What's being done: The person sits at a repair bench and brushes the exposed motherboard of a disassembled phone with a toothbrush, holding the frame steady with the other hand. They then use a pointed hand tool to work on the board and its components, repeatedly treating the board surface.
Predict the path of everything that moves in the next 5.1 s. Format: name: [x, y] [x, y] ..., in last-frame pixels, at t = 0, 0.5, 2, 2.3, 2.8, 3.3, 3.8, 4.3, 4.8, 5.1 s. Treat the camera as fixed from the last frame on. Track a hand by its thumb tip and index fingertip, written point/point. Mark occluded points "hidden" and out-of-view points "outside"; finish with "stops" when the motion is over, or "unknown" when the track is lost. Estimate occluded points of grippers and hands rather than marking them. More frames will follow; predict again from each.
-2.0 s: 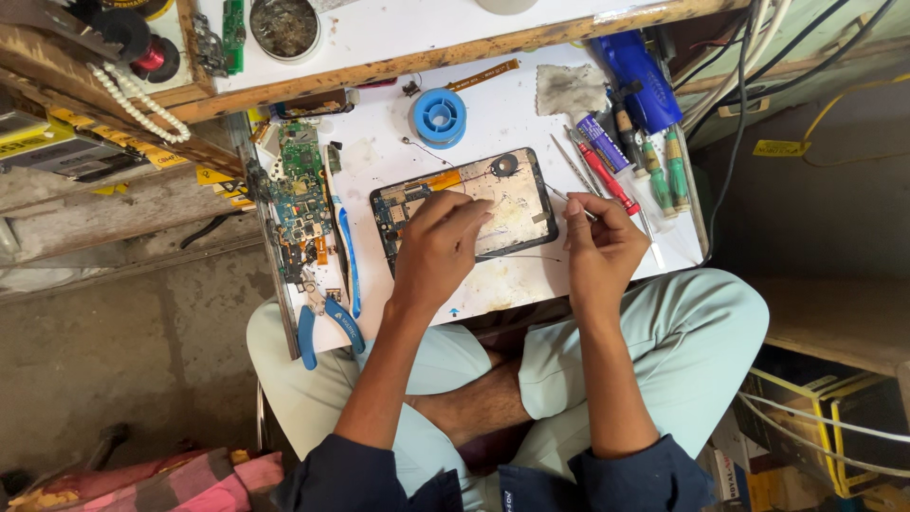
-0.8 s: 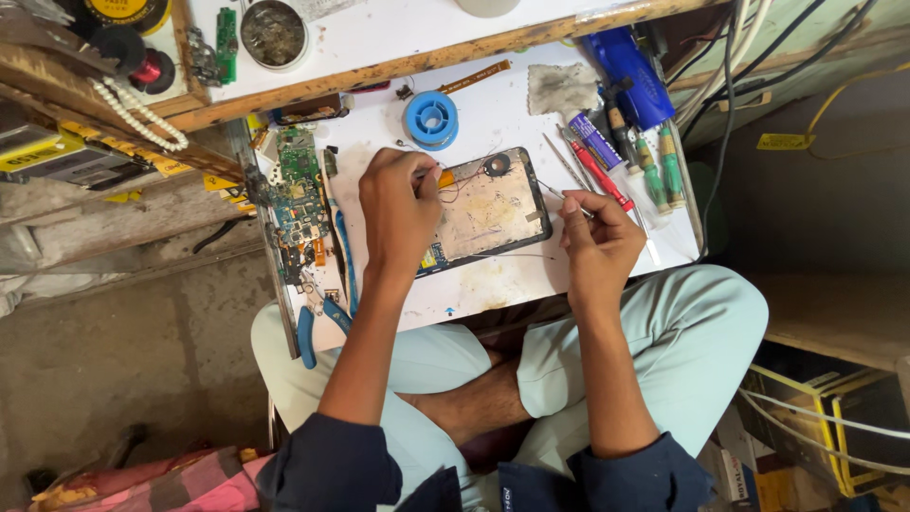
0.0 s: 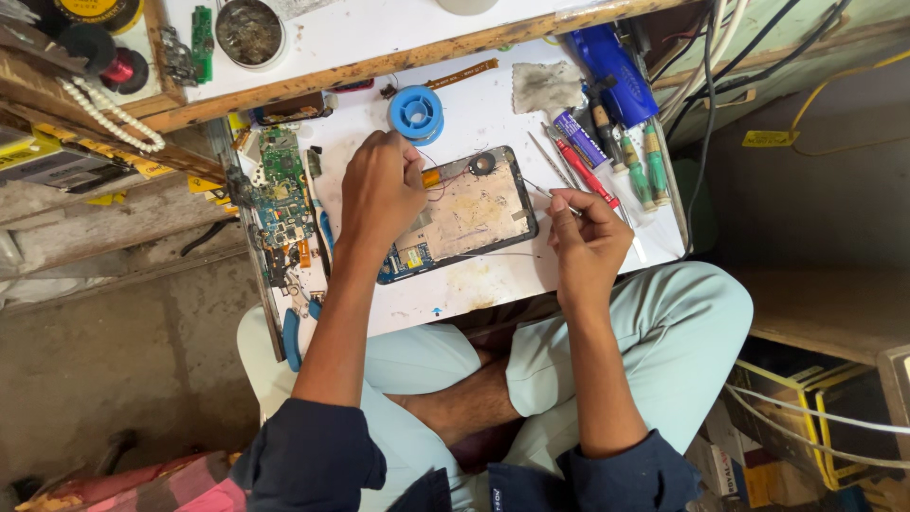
metal tweezers: [555, 165] [555, 165] [555, 165] [555, 165] [555, 165] [555, 165] [555, 165] [571, 184] [575, 173] [449, 138]
thin pointed metal tool: [545, 192] [546, 192] [513, 212] [511, 214] [513, 211] [514, 211] [596, 189] [653, 192] stops
left hand: [415, 164]/[410, 161] [470, 207]/[466, 201] [475, 217]/[467, 205] [477, 218]/[471, 203] [476, 216]/[470, 202] [476, 217]/[469, 201] [479, 214]/[473, 200] [558, 196]/[582, 187] [572, 181]/[585, 173] [466, 151]/[462, 147]
right hand: [555, 200]/[554, 194] [558, 200]/[558, 194] [532, 214]/[529, 208] [529, 216]/[526, 209] [529, 214]/[528, 206] [532, 216]/[530, 206] [606, 198]/[603, 192] [661, 199]/[657, 190] [658, 205]/[653, 197] [655, 206]/[650, 196]

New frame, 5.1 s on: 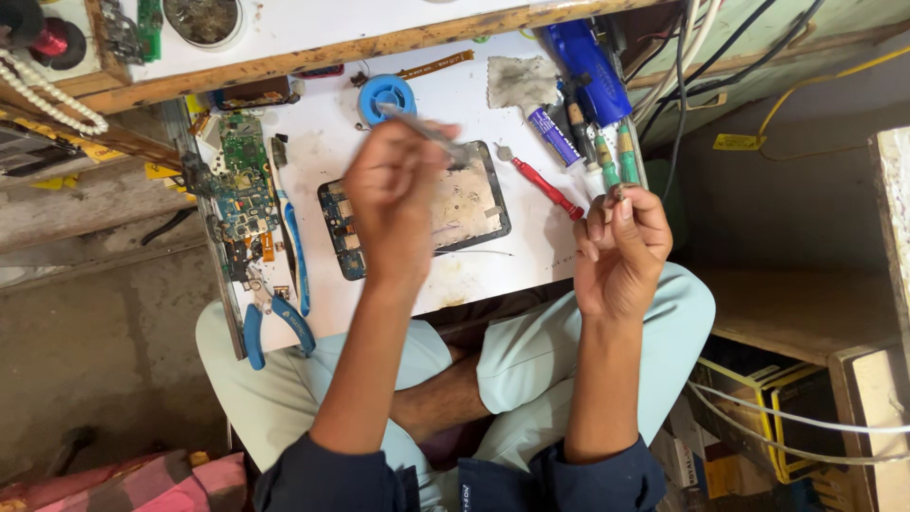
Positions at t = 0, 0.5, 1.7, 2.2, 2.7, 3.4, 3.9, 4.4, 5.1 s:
metal tweezers: [421, 131] [388, 224] [413, 230] [425, 231] [429, 227] [439, 231] [429, 230] stops
thin pointed metal tool: [620, 193] [596, 193] [601, 193] [599, 196] [596, 201] [588, 206] [578, 205] [577, 207] [515, 218]
left hand: [439, 145]/[436, 140] [380, 229]/[356, 199] [423, 244]/[414, 218] [423, 242]/[418, 224] [424, 240]/[424, 217] [438, 245]/[435, 222] [424, 242]/[428, 220] [426, 241]/[428, 223] [424, 242]/[426, 229]
right hand: [627, 206]/[622, 196] [609, 201]/[601, 195] [609, 205]/[603, 200] [608, 206]/[603, 199] [607, 212]/[602, 205] [604, 216]/[596, 206] [591, 214]/[582, 207] [589, 215]/[582, 208] [537, 225]/[531, 217]

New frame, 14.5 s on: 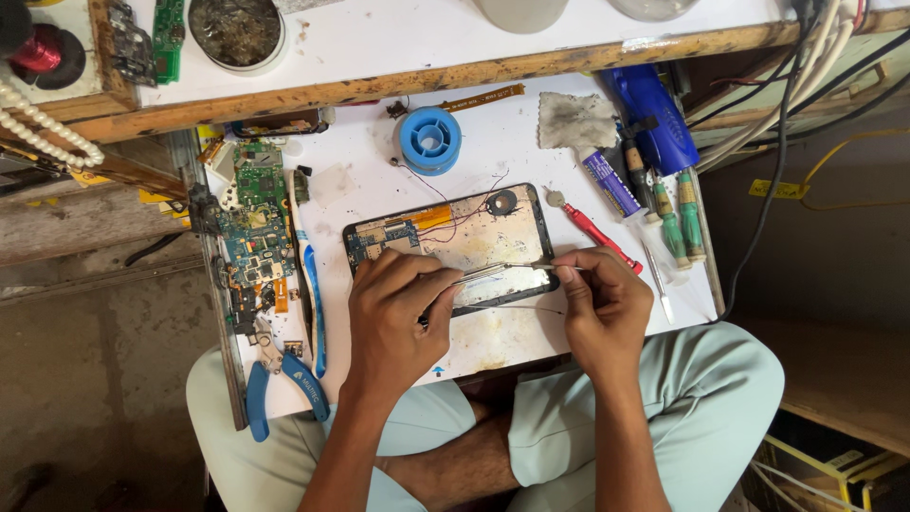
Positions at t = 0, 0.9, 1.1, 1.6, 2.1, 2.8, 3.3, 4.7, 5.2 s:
metal tweezers: [462, 276] [463, 277] [463, 277] [463, 277] [463, 276] [463, 275] [464, 278] [454, 284] [464, 307]
left hand: [455, 289]/[457, 275] [456, 292]/[457, 276] [454, 293]/[457, 276] [455, 292]/[457, 277] [453, 293]/[456, 275] [453, 291]/[459, 273] [453, 294]/[460, 277] [445, 293]/[449, 279] [454, 320]/[460, 312]

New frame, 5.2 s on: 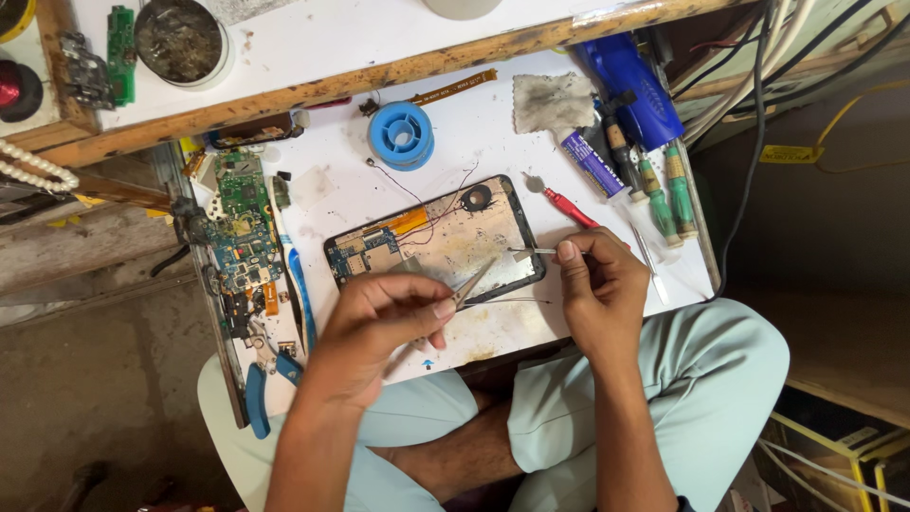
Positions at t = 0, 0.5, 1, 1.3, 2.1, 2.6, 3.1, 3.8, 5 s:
metal tweezers: [458, 299] [478, 331] [477, 330] [476, 328] [445, 286] [443, 288] [424, 264] [429, 265] [438, 274]
left hand: [449, 312]/[455, 304] [475, 309]/[479, 305] [470, 306]/[479, 304] [469, 302]/[487, 304] [462, 292]/[452, 266] [453, 296]/[442, 261] [430, 283]/[418, 232] [422, 282]/[427, 251] [420, 292]/[433, 269]

